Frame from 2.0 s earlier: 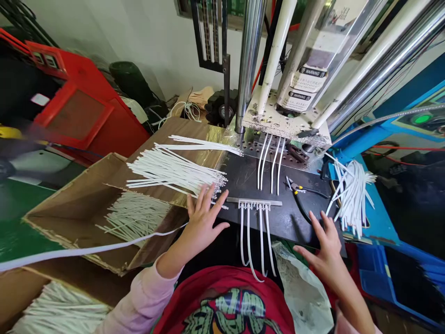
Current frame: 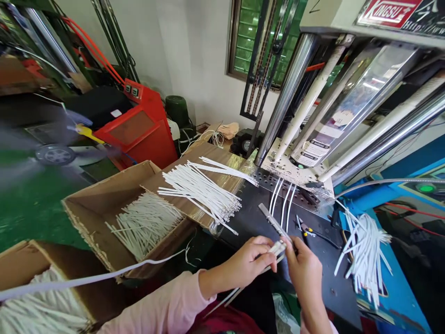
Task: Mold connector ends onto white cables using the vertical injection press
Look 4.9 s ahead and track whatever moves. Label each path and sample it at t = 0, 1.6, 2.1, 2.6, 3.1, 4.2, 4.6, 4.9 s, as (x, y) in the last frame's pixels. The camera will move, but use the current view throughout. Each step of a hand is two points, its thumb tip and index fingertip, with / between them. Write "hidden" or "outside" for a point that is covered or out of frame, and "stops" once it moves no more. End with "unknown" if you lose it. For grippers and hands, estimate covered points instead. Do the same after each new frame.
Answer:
slotted metal jig bar: (275, 225) (264, 234) (264, 234) (262, 232) (265, 234) (269, 239) (266, 235) (266, 235)
flat white cable: hidden (255, 184) (271, 224) (299, 293) (288, 296) stops
flat white cable: hidden (228, 166) (225, 163) (271, 224) (243, 274) (245, 248) (243, 252) (243, 252)
flat white cable: hidden hidden hidden hidden hidden hidden (235, 174) (258, 194)
left hand: (277, 256)/(273, 276) (251, 179)/(253, 181) (256, 166)/(257, 169) (257, 181)/(267, 177) (260, 224)/(264, 228) (261, 229)/(261, 232) (257, 217)/(266, 218) (256, 182)/(260, 184)
right hand: (284, 238)/(285, 242) (266, 192)/(264, 195) unknown

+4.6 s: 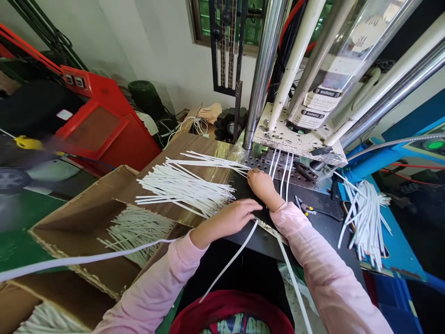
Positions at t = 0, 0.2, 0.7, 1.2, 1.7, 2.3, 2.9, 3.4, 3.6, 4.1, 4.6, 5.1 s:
slotted metal jig bar: (266, 227) (266, 227) (266, 227) (266, 227) (266, 226) (266, 226) (264, 224) (264, 224) (267, 227) (269, 228) (275, 235) (263, 225)
flat white cable: (222, 164) (252, 182) (264, 198) (386, 285) (300, 293) (302, 283) (285, 276) (277, 271) (301, 276) (312, 296) (315, 285) (300, 289)
flat white cable: hidden (203, 163) (222, 170) (240, 155) (235, 281) (245, 284) (241, 276) (239, 277) (240, 280) (239, 282) (239, 291) (238, 281)
left hand: (253, 209)/(263, 209) (246, 170)/(252, 171) (262, 191)/(260, 189) (238, 145)/(252, 138) (250, 211)/(255, 212) (254, 217)/(257, 219) (253, 213)/(256, 217) (252, 215)/(256, 219) (252, 214)/(256, 218) (251, 211)/(258, 211) (286, 220)/(286, 223) (247, 216)/(251, 215)
right hand: (249, 177)/(249, 179) (261, 184)/(262, 186) (282, 202)/(278, 202) (429, 247)/(421, 232) (284, 237)/(280, 238) (284, 235)/(280, 237) (280, 233)/(276, 235) (280, 230)/(274, 229) (285, 229)/(280, 230) (291, 230)/(288, 230) (291, 224)/(287, 225) (280, 233)/(276, 233)

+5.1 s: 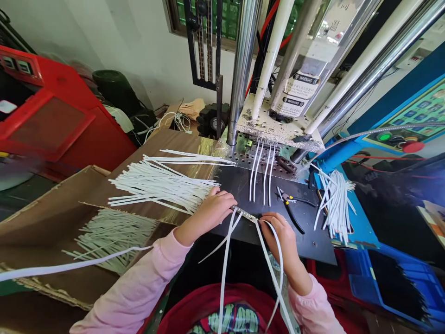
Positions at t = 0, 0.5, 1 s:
flat white cable: (281, 269) (267, 269) (279, 269)

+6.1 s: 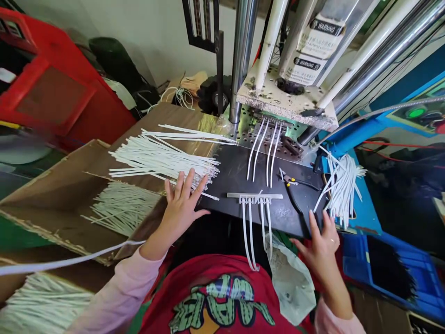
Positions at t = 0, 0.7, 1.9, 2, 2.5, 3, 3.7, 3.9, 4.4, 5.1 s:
slotted metal jig bar: (254, 196) (254, 196) (238, 192) (236, 192) (247, 194) (268, 182) (246, 194) stops
bunch of four white cables: (257, 234) (257, 234) (231, 228) (230, 229) (237, 228) (238, 229) (140, 106) (153, 141) hidden hidden
white plastic sprue: (255, 200) (255, 200) (338, 255) (314, 280) hidden hidden hidden hidden hidden hidden
flat white cable: hidden hidden hidden hidden hidden hidden hidden hidden (174, 124) (198, 74)
left hand: (206, 208)/(206, 176) (199, 202)/(208, 175) (215, 183)/(219, 183) (214, 182)/(218, 181) (235, 189)/(238, 183) (253, 224)/(255, 243) (184, 78)/(200, 68) (206, 153)/(205, 153) (232, 133)/(231, 139) (209, 80)/(210, 81)
right hand: (296, 232)/(311, 211) (295, 225)/(309, 209) (327, 239)/(324, 245) (320, 265)/(315, 259) (256, 206)/(259, 208) (271, 194)/(276, 197) (252, 200)/(253, 195) (251, 181)/(248, 176) (237, 145)/(236, 146) (280, 143)/(276, 138)

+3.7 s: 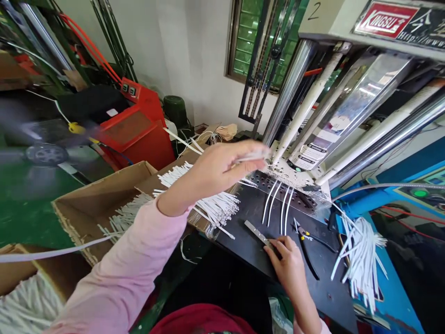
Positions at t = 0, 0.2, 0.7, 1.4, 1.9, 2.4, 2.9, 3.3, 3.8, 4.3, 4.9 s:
bunch of four white cables: (216, 161) (197, 175) hidden hidden hidden hidden hidden hidden hidden hidden hidden
flat white cable: hidden hidden (251, 185) (259, 187) (329, 316) (301, 317) (298, 321) (297, 316) (295, 302) stops
flat white cable: hidden hidden (217, 168) (253, 150) (260, 193) (229, 251) (229, 263) (233, 264) (238, 272) (241, 268) (241, 268)
left hand: (260, 163)/(264, 154) (238, 194)/(234, 192) (256, 178)/(254, 183) (253, 147)/(254, 147) (270, 187)/(273, 187) (266, 218)/(280, 217) (262, 235)/(263, 238) (264, 237)/(264, 241) (264, 239)/(262, 242) (257, 214)/(267, 214) (243, 173)/(243, 175)
right hand: (268, 246)/(268, 241) (268, 226)/(266, 220) (257, 188)/(255, 189) (298, 196)/(294, 192) (291, 242)/(287, 241) (276, 250)/(272, 250) (273, 249)/(271, 249) (273, 250)/(270, 249) (273, 251)/(270, 250) (273, 216)/(268, 212) (278, 190)/(274, 194)

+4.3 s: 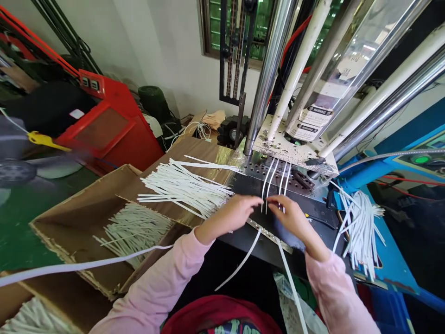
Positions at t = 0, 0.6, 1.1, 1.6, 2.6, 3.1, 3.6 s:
slotted metal jig bar: (268, 235) (268, 235) (268, 235) (266, 232) (273, 233) (272, 233) (288, 215)
flat white cable: (282, 179) (282, 179) (282, 179) (282, 179) (282, 179) (282, 179) (286, 205)
flat white cable: (269, 185) (269, 185) (269, 185) (269, 185) (269, 185) (269, 185) (272, 203)
flat white cable: (286, 181) (286, 181) (286, 181) (286, 181) (286, 181) (286, 181) (292, 206)
flat white cable: (264, 184) (264, 184) (264, 184) (264, 184) (264, 184) (264, 184) (265, 202)
flat white cable: (293, 288) (293, 288) (293, 288) (293, 288) (293, 288) (293, 288) (286, 254)
flat white cable: (241, 263) (241, 263) (241, 263) (241, 263) (241, 263) (241, 263) (250, 249)
flat white cable: hidden (251, 174) (357, 307) (295, 310) (293, 300) (293, 300) (291, 260)
flat white cable: hidden (195, 163) (209, 186) (248, 249) (247, 277) (247, 262) (242, 245)
left hand: (253, 205)/(263, 203) (234, 163)/(236, 165) unknown
right hand: (270, 204)/(265, 201) (273, 177)/(268, 181) (332, 235)/(329, 231) (283, 244)/(278, 244) (304, 181)/(301, 180) unknown

